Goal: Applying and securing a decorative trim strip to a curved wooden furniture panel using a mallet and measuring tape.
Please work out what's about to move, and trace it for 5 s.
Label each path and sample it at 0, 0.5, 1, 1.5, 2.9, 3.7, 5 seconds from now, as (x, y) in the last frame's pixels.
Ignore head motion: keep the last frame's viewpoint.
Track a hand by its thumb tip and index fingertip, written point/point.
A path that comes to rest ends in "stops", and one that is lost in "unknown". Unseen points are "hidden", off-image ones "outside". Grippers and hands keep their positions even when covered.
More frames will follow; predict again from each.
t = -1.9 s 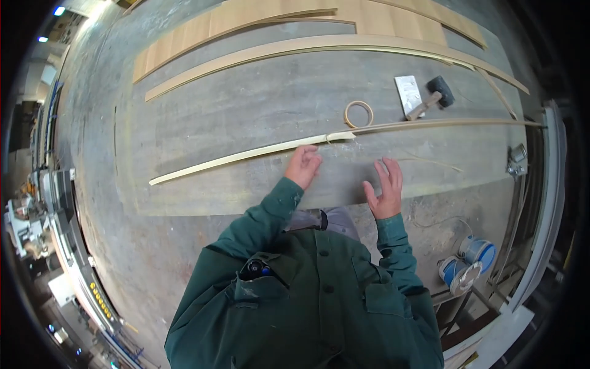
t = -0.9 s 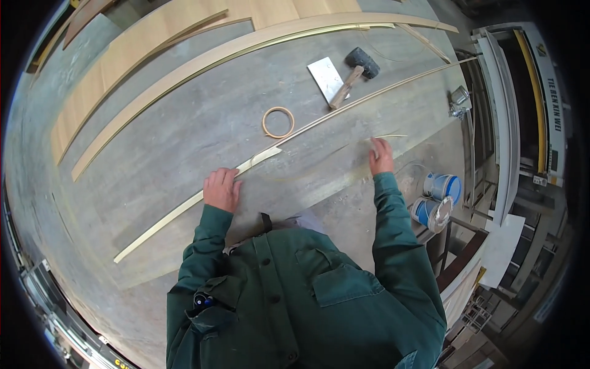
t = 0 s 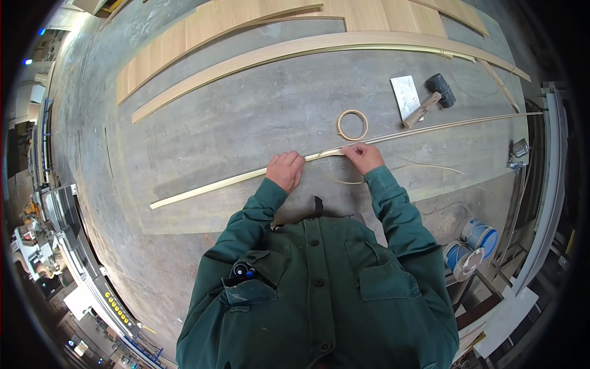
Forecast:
pale yellow protective film strip: (251, 174) (245, 175) (245, 175) (238, 177) (134, 224) (165, 247) (166, 223)
thin flexible wood veneer strip: (406, 166) (406, 166) (406, 166) (406, 166) (406, 166) (406, 166) (372, 170)
long gold metal trim strip: (341, 149) (337, 149) (338, 148) (339, 148) (321, 147) (326, 150) (340, 147)
left hand: (301, 166)/(303, 161) (303, 163)/(305, 157) (321, 172)/(324, 169) (326, 159)/(330, 162) (63, 304)/(63, 300) (122, 227)/(121, 226) (329, 170)/(332, 166)
right hand: (345, 151)/(350, 153) (334, 170)/(335, 168) (330, 176)/(327, 172) (334, 164)/(331, 161) (367, 140)/(365, 131) (372, 145)/(372, 136) (406, 175)/(408, 170)

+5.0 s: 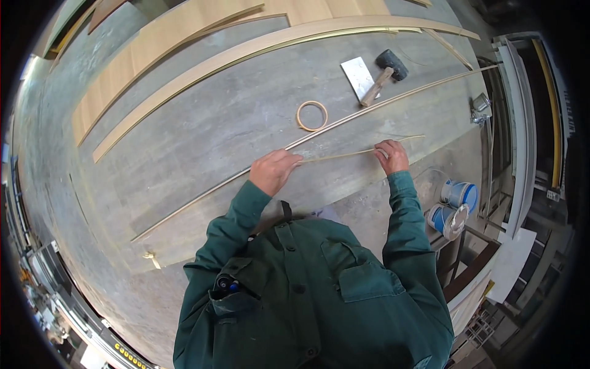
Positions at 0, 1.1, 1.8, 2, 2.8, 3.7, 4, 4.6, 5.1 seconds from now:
thin flexible wood veneer strip: (341, 155) (257, 159) (253, 162) (252, 162) (250, 163) (244, 168) (248, 167) stops
left hand: (298, 165)/(300, 160) (231, 162)/(230, 154) (226, 174)/(223, 168) (222, 176)/(219, 171) (224, 181)/(222, 176) (225, 181)/(222, 178) (246, 186)/(245, 184) (272, 161)/(270, 158) (270, 161)/(269, 159)
right hand: (374, 153)/(375, 147) (318, 146)/(311, 141) (295, 144)/(294, 141) (295, 144)/(294, 141) (294, 145)/(293, 145) (289, 147)/(289, 146) stops

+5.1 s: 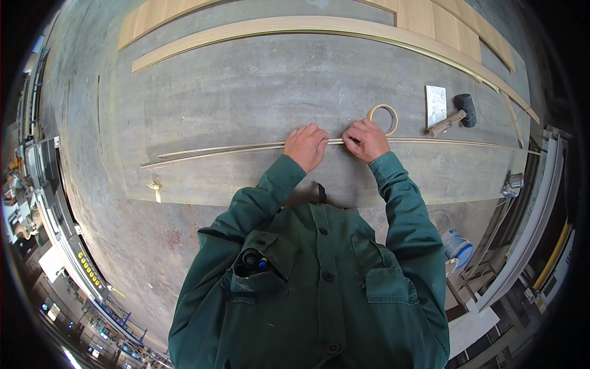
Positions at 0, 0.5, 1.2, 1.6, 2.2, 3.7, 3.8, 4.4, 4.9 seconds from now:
right hand: (348, 140)/(348, 139) (348, 141)/(348, 138) (354, 143)/(353, 137) (347, 142)/(347, 138) (340, 140)/(343, 138) (329, 141)/(330, 138) stops

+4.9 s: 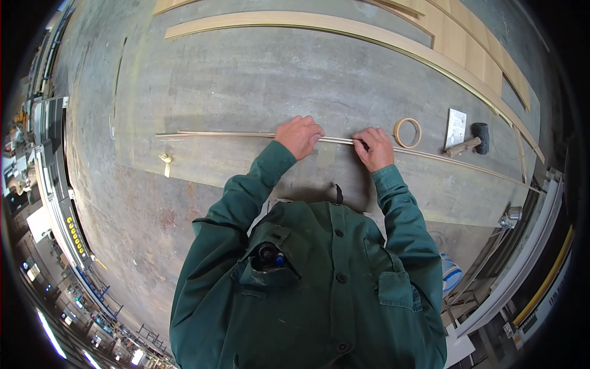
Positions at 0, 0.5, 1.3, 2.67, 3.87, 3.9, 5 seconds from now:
thin flexible wood veneer strip: (337, 139) (334, 139) (327, 138) (323, 139) (307, 137) (307, 137) (286, 132)
left hand: (318, 136)/(321, 135) (318, 136)/(320, 135) (304, 135)/(307, 134) (284, 135)/(287, 133) (269, 132)/(271, 131) (269, 132)/(271, 130) (211, 129)/(211, 128)
right hand: (358, 142)/(359, 139) (349, 140)/(349, 139) (336, 141)/(337, 139) (315, 137)/(317, 136) (303, 135)/(306, 135) (303, 134)/(306, 134) (296, 133)/(299, 133)

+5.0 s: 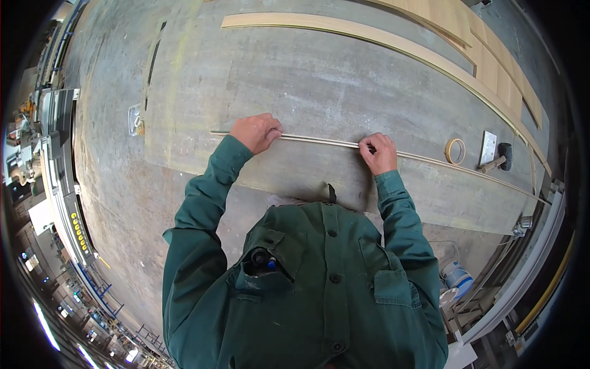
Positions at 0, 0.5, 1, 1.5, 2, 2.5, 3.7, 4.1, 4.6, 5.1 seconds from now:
thin flexible wood veneer strip: (358, 144) (353, 144) (347, 144) (346, 143) (345, 142) (346, 142) (338, 142) (337, 141) (340, 143) (331, 142)
left hand: (278, 133)/(277, 132) (274, 130)/(272, 129) (241, 131)/(241, 129) (226, 130)/(228, 128) (223, 130)/(223, 129) (219, 132)/(219, 130) (222, 132)/(220, 129) stops
right hand: (363, 144)/(365, 145) (364, 146)/(367, 147) (355, 144)/(357, 145) (351, 144)/(352, 144) (349, 143)/(350, 143) (344, 143)/(346, 142) (325, 141)/(326, 139) (321, 139)/(322, 139) (304, 137)/(305, 137) (284, 135)/(284, 135)

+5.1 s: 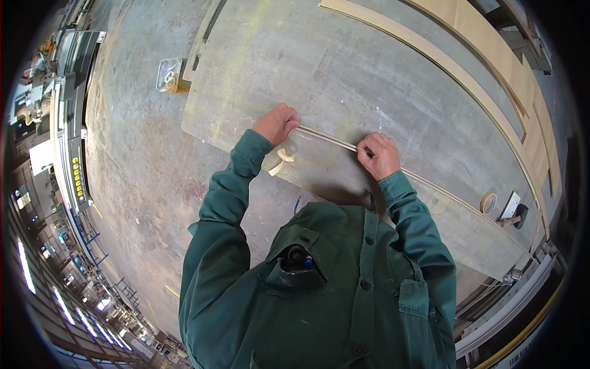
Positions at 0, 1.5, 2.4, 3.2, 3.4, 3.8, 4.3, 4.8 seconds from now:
left hand: (296, 124)/(295, 122) (292, 124)/(284, 123) (293, 123)/(284, 123) (293, 122)/(284, 121) (293, 121)/(284, 121) (296, 121)/(294, 117) (312, 138)/(316, 132) (311, 137)/(314, 130)

